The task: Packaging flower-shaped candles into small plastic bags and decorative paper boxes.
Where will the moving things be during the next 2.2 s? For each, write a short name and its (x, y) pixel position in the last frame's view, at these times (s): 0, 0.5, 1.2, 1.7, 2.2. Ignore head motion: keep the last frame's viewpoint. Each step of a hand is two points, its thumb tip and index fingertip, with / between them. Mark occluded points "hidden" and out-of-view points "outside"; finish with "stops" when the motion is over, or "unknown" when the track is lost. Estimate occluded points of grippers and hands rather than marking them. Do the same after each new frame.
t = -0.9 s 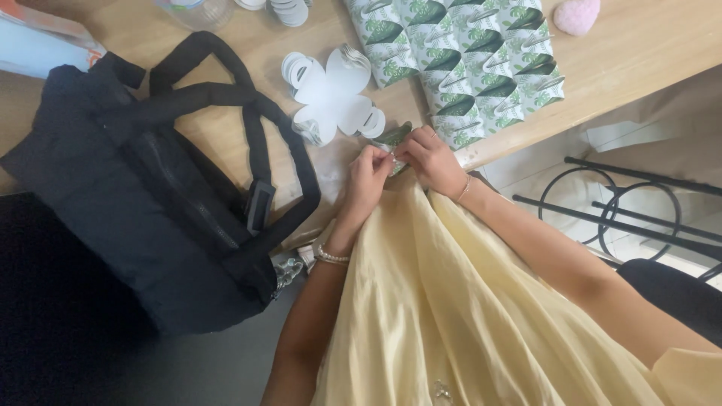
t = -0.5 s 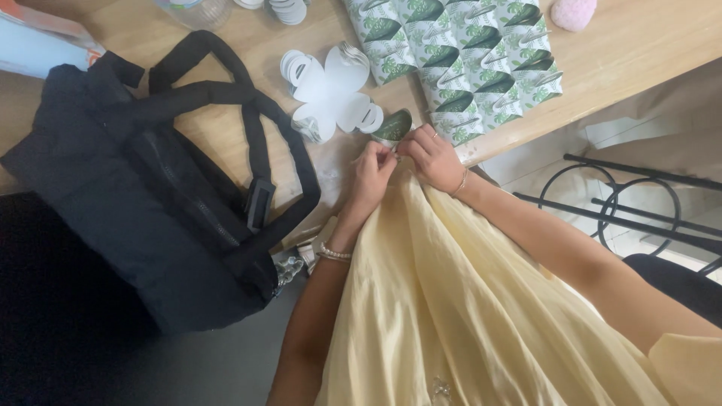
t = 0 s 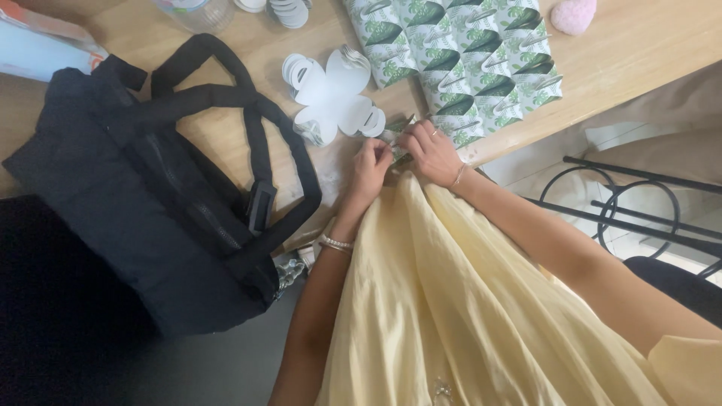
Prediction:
green leaf-patterned paper box: (397, 143) (401, 142) (400, 142) (396, 142) (412, 108)
left hand: (390, 149)/(383, 147) (402, 167)/(398, 126) (402, 165)/(391, 123) (403, 160)/(402, 141) (381, 139)/(381, 122)
right hand: (412, 154)/(404, 140) (411, 155)/(403, 137) (412, 161)/(406, 144) (416, 158)/(407, 147) (441, 120)/(425, 108)

